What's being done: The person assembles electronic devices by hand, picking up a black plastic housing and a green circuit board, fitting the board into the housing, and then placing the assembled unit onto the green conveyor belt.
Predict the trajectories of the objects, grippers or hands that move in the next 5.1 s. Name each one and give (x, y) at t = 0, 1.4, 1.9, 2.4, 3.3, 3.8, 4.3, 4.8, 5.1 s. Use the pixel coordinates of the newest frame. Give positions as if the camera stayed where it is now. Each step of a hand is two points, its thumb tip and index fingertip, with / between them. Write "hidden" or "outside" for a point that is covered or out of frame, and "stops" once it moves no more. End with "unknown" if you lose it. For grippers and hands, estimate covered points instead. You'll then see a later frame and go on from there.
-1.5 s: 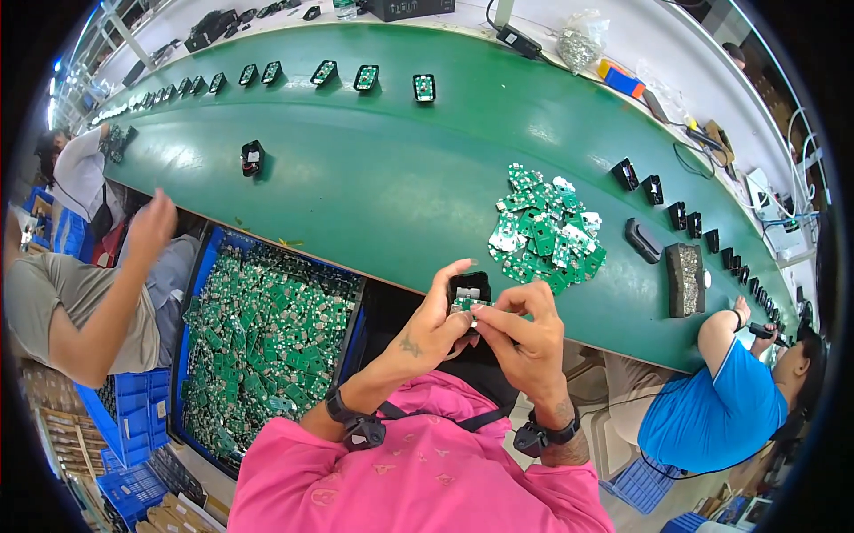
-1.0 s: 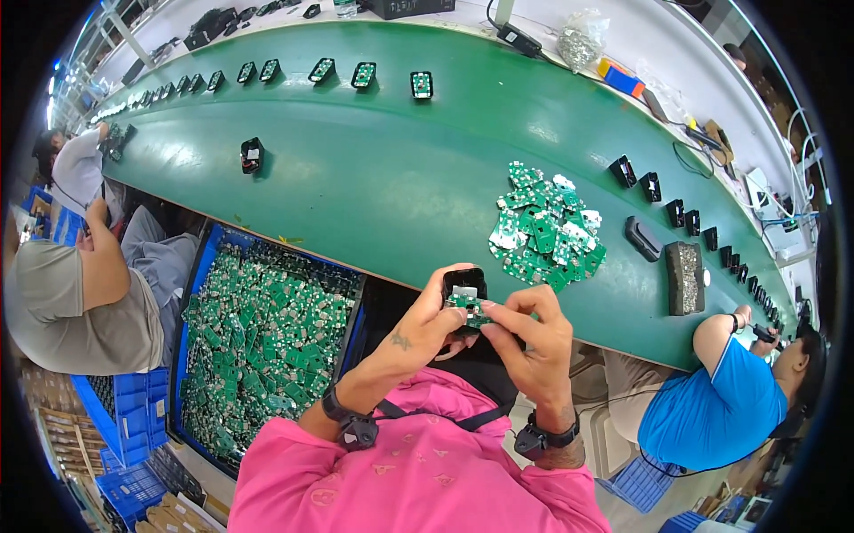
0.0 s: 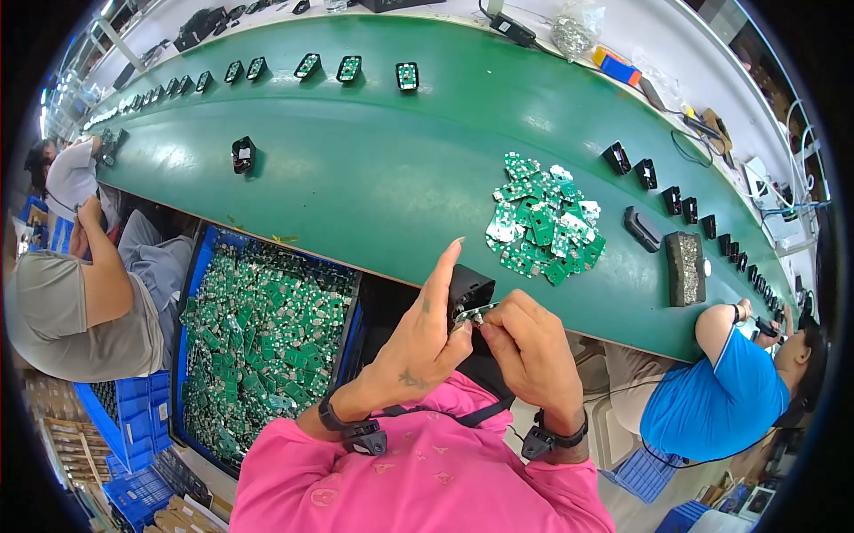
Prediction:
black plastic housing: (468, 292) (479, 302) (490, 318) (490, 307) (486, 298) (423, 80) stops
green circuit board: (475, 313) (501, 309) (481, 345) (487, 321) (487, 298) (425, 79) stops
black plastic housing: (617, 159) (617, 159) (617, 159) (617, 159) (617, 159) (617, 159) (601, 146) (512, 238) (481, 273)
left hand: (458, 325)/(448, 244) (488, 319)/(489, 270) (486, 324)/(504, 278) (459, 330)/(485, 283) (473, 298)/(486, 268) (419, 75)/(417, 63) (467, 164)/(462, 143) (491, 306)/(480, 270) (457, 303)/(458, 276)
right hand: (488, 329)/(495, 326) (506, 311)/(502, 322) (496, 334)/(494, 342) (494, 315)/(499, 324) (493, 294)/(500, 264) (570, 261)/(571, 256) (593, 164)/(612, 166) (484, 322)/(495, 297) (481, 324)/(484, 326)

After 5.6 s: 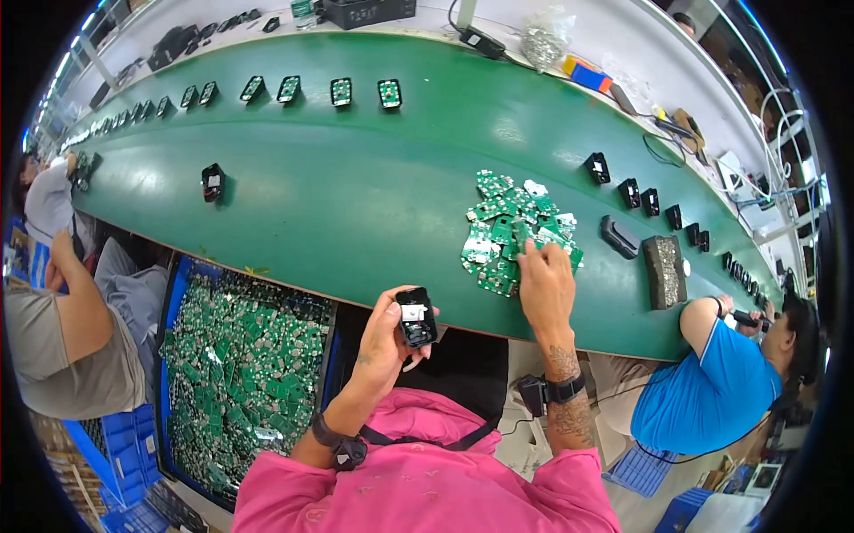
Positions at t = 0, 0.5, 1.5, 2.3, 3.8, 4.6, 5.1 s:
black plastic housing: (416, 317) (436, 326) (446, 323) (440, 327) (461, 335) (488, 340) (474, 334)
green circuit board: (524, 240) (458, 323) (448, 334) (451, 343) (467, 352) (482, 360) (480, 348)
left hand: (393, 300)/(414, 290) (419, 305)/(444, 298) (453, 343)/(446, 297) (451, 352)/(424, 280) (449, 369)/(440, 303) (468, 347)/(463, 295) (453, 350)/(459, 293)
right hand: (523, 263)/(531, 244) (491, 314)/(488, 339) (459, 335)/(454, 332) (467, 344)/(468, 346) (468, 347)/(467, 344) (467, 359)/(477, 360) (479, 341)/(483, 353)

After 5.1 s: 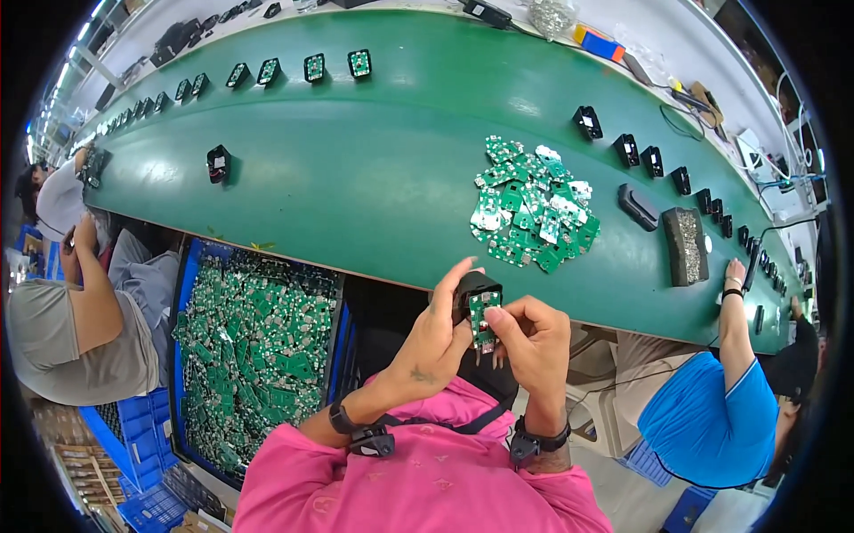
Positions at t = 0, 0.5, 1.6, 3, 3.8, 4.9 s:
black plastic housing: (478, 301) (480, 301) (472, 276) (395, 57) stops
green circuit board: (484, 317) (478, 303) (470, 276) (395, 55) stops
black plastic housing with red wires: (218, 164) (218, 164) (218, 164) (357, 205) (699, 287) (706, 288)
black plastic housing: (587, 123) (587, 123) (587, 123) (587, 123) (587, 123) (491, 259)
left hand: (462, 322)/(467, 261) (468, 310)/(472, 269) (458, 277)/(468, 243) (379, 231)/(343, 181) (432, 273)/(434, 253) (492, 276)/(487, 244)
right hand: (488, 313)/(493, 325) (486, 296)/(493, 305) (480, 270)/(480, 240) (435, 254)/(438, 249) (707, 292)/(697, 301) (487, 308)/(506, 267)

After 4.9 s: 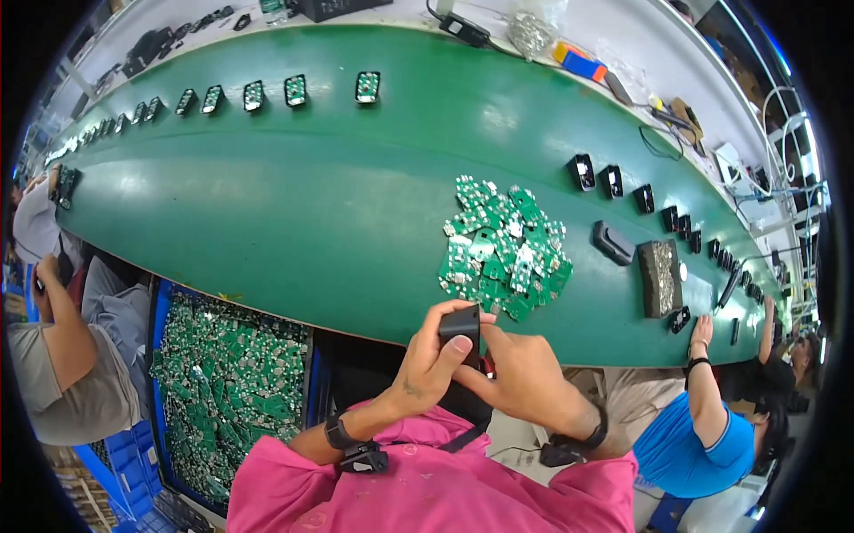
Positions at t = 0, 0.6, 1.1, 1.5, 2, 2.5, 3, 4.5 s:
black plastic housing: (460, 330) (428, 342) (429, 346) (445, 360) (450, 362) (459, 365) (467, 363) (484, 366)
green circuit board: hidden hidden (529, 302) (440, 364) (456, 372) (459, 368) (461, 378) (493, 376)
left hand: (462, 338)/(457, 298) (398, 322)/(418, 307) (424, 329)/(442, 314) (443, 341)/(459, 324) (451, 345)/(460, 326) (443, 360)/(460, 322) (457, 370)/(464, 327) (460, 381)/(469, 328)
right hand: (457, 364)/(476, 322) (511, 315)/(526, 302) (537, 313)/(537, 296) (480, 367)/(472, 355) (489, 376)/(483, 361) (489, 366)/(480, 355) (472, 363)/(466, 354) (486, 366)/(488, 365)

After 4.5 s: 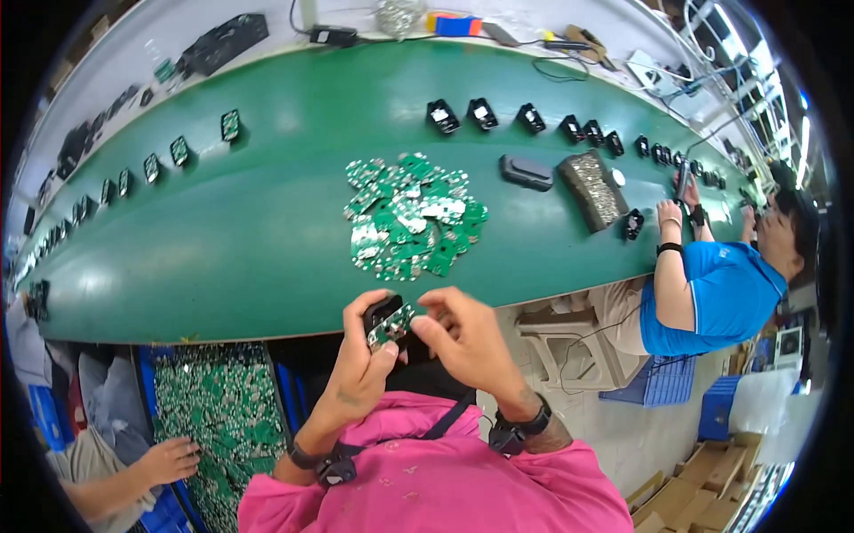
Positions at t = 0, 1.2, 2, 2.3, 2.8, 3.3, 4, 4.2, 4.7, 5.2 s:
black plastic housing: (383, 317) (403, 339) (394, 332) (386, 307) (265, 119) (243, 122) stops
green circuit board: (395, 325) (402, 356) (394, 335) (385, 307) (266, 117) (242, 121) stops
black plastic housing: (443, 116) (443, 116) (443, 116) (443, 116) (443, 116) (386, 118) (314, 324) (300, 332) (279, 339) (296, 333)
green circuit board: hidden hidden hidden hidden hidden hidden hidden (404, 269) (407, 309) (372, 325)
left hand: (396, 348)/(387, 294) (403, 337)/(397, 281) (404, 328)/(403, 292) (393, 310)/(393, 275) (266, 117)/(261, 106) (340, 195)/(329, 168) (343, 328)/(335, 300) (320, 326)/(322, 304) (344, 333)/(331, 302) (361, 334)/(343, 298)
right hand: (413, 325)/(419, 324) (432, 336)/(436, 342) (420, 315)/(417, 295) (408, 295)/(403, 265) (429, 176)/(441, 167) (411, 154)/(430, 150) (392, 331)/(393, 322) (401, 284)/(402, 259) (419, 294)/(421, 301) (388, 312)/(391, 329)

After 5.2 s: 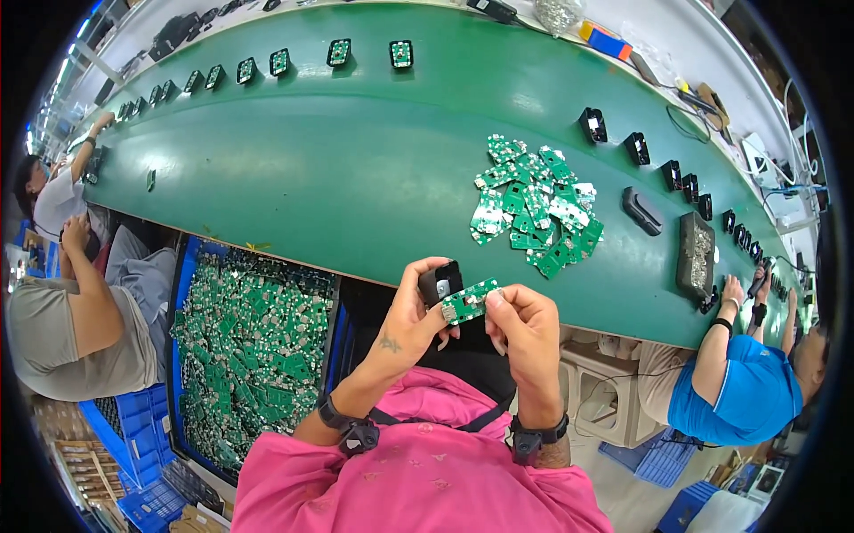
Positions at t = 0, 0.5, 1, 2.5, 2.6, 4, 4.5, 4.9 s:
black plastic housing: (442, 286) (463, 290) (476, 307) (494, 313) (494, 314) (501, 314) (513, 325) (522, 324)
green circuit board: (470, 301) (444, 302) (461, 327) (485, 326) (485, 327) (475, 323) (469, 325) (501, 329)
left hand: (456, 306)/(446, 263) (451, 320)/(450, 268) (475, 334)/(475, 276) (470, 337)/(481, 271) (471, 337)/(482, 272) (470, 342)/(470, 272) (480, 342)/(474, 279) (476, 323)/(499, 283)
right hand: (493, 294)/(487, 312) (464, 311)/(474, 314) (475, 327)/(475, 318) (496, 342)/(500, 343) (497, 344)/(500, 344) (493, 324)/(490, 330) (474, 329)/(479, 340) (507, 327)/(505, 332)

